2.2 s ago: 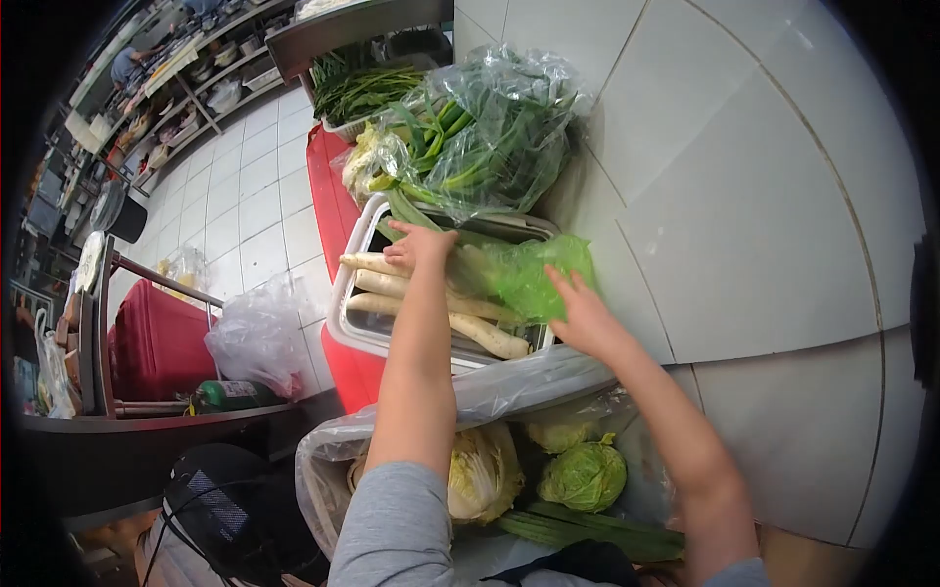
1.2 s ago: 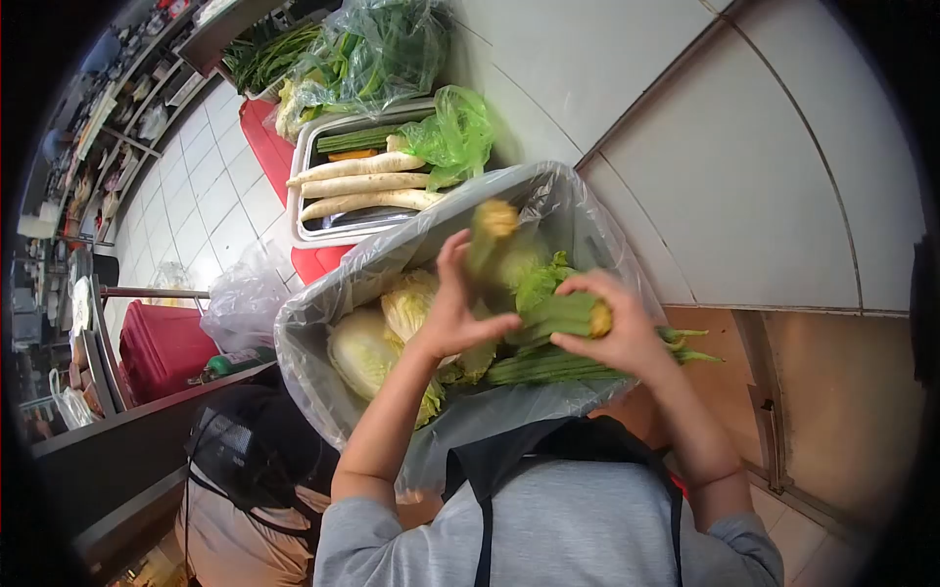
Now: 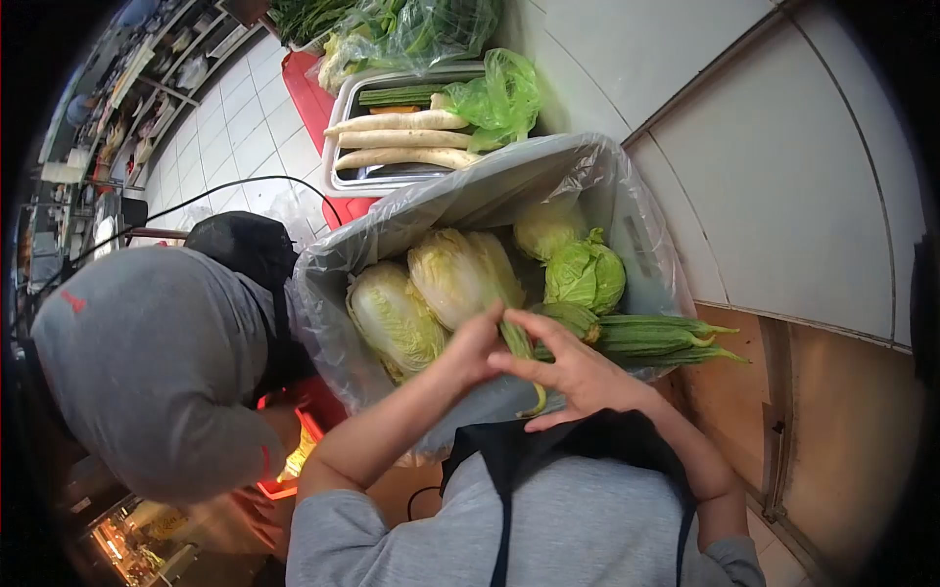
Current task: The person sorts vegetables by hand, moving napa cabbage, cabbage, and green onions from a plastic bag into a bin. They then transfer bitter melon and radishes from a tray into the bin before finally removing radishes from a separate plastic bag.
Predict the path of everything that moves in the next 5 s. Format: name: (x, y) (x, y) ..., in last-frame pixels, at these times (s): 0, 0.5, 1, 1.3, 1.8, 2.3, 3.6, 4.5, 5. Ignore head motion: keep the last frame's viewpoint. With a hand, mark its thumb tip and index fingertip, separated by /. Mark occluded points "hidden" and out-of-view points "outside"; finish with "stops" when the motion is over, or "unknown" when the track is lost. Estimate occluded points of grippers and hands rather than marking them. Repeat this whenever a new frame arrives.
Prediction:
cut ridged green gourd with stem: (519, 346) (539, 372) (564, 369) (577, 369) (559, 366) stops
dark green gourd with pale cut end: hidden hidden hidden hidden hidden (458, 77) (544, 280) (542, 262) (539, 264)
long ridged green gourd: (401, 95) (401, 95) (401, 95) (401, 95) (401, 95) (415, 87) (419, 119) stops
left hand: (497, 298)/(527, 312) (505, 421)/(504, 402) (556, 372)/(536, 372) (562, 376)/(542, 375) (410, 93)/(414, 79) (406, 103)/(399, 84) (561, 315)/(564, 296) (482, 184)/(490, 171) (389, 150)/(404, 122)
right hand: (535, 401)/(512, 351) (557, 393)/(550, 385) (605, 391)/(593, 379) (631, 385)/(626, 366) (698, 374)/(697, 364) (704, 368)/(704, 362) (613, 296)/(619, 230) (540, 264)/(545, 229) (595, 251)/(603, 208)

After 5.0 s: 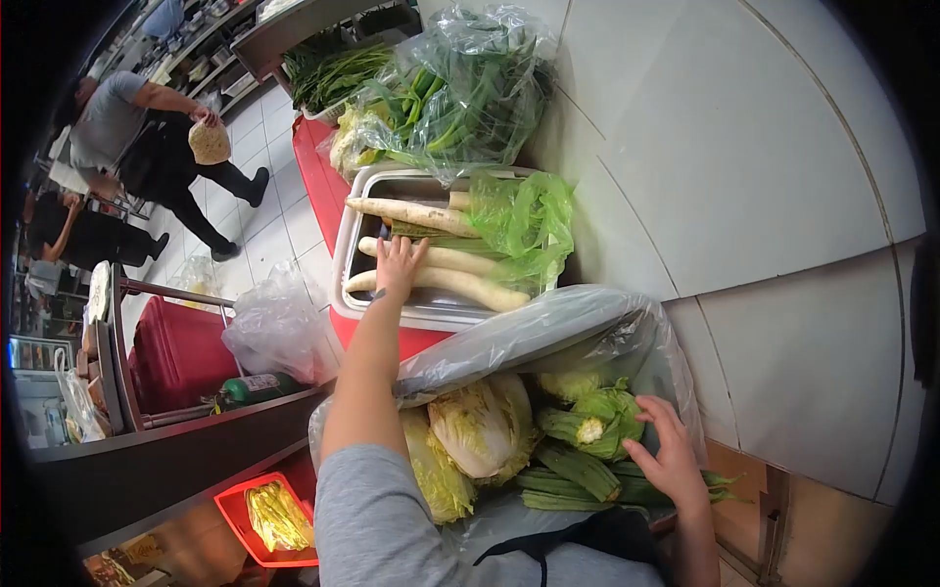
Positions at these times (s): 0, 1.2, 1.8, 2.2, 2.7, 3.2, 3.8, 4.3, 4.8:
left hand: (406, 268)/(424, 237) (389, 549)/(364, 532) (386, 550)/(356, 538) (546, 584)/(537, 573) (600, 559)/(589, 558) (590, 567)/(590, 557) outside outside (327, 557)/(325, 546)
right hand: (629, 444)/(643, 400) outside outside outside/(616, 575) (608, 586)/(610, 578) (619, 564)/(621, 554) outside (465, 553)/(484, 531) (471, 554)/(491, 540)

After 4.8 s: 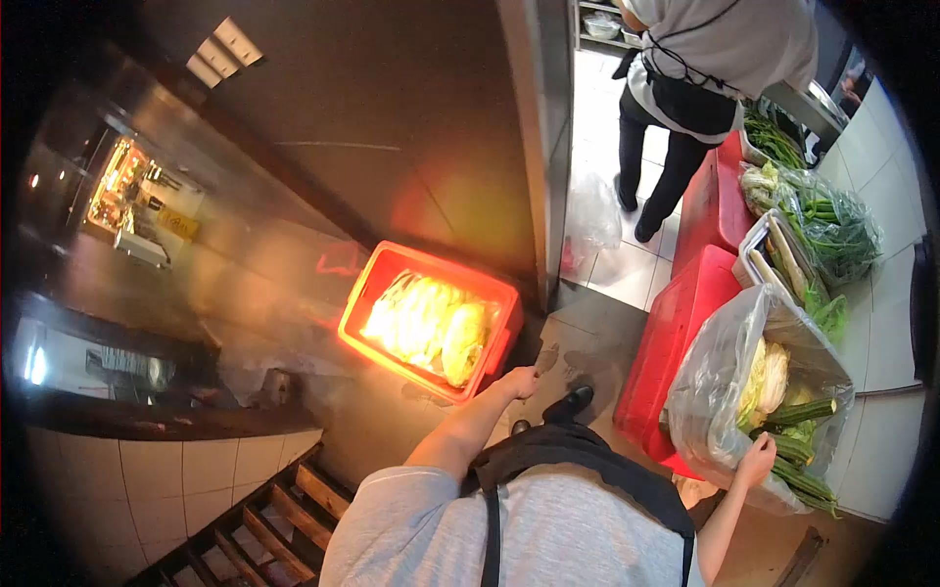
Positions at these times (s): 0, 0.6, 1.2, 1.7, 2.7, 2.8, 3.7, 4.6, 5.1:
yellow bag of white radishes: hidden hidden hidden (486, 127) (486, 127) (486, 127) (486, 127) (477, 135) (488, 105)
large clear plastic bag: hidden hidden (493, 120) (493, 120) (493, 120) (493, 120) (493, 120) (475, 121) (469, 94)
left hand: (535, 386)/(536, 376) (597, 277)/(596, 274) (622, 171)/(621, 174) (612, 135)/(608, 137) (599, 106)/(596, 114) (593, 102)/(590, 110) (501, 73)/(494, 76) (450, 124)/(445, 128) (458, 88)/(457, 91)
right hand: (766, 433)/(766, 437) (802, 399)/(795, 398) (842, 284)/(838, 277) (781, 113)/(788, 112) (644, 14)/(642, 13) (633, 16)/(631, 15) (532, 47)/(530, 48) (493, 121)/(492, 123) (502, 83)/(505, 85)

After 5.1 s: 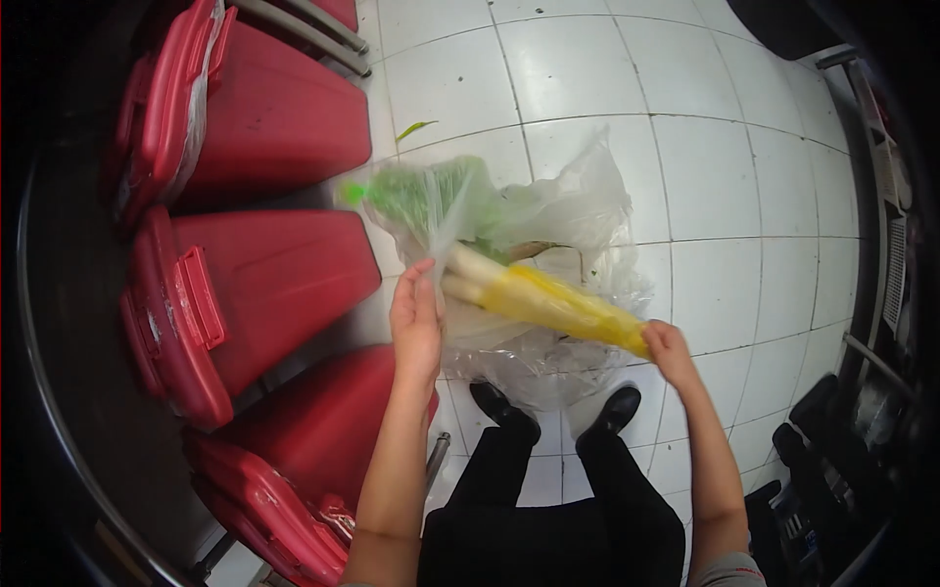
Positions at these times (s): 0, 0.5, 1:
yellow bag of white radishes: (546, 301) (672, 312) (672, 312)
large clear plastic bag: (514, 264) (566, 323) (563, 340)
green bag of vegetables: (426, 201) (512, 291) (514, 295)
left hand: (433, 284)/(438, 268) (499, 361)/(509, 356) (499, 381)/(509, 362)
right hand: (646, 327)/(644, 335) (577, 361)/(576, 313) (651, 366)/(658, 344)

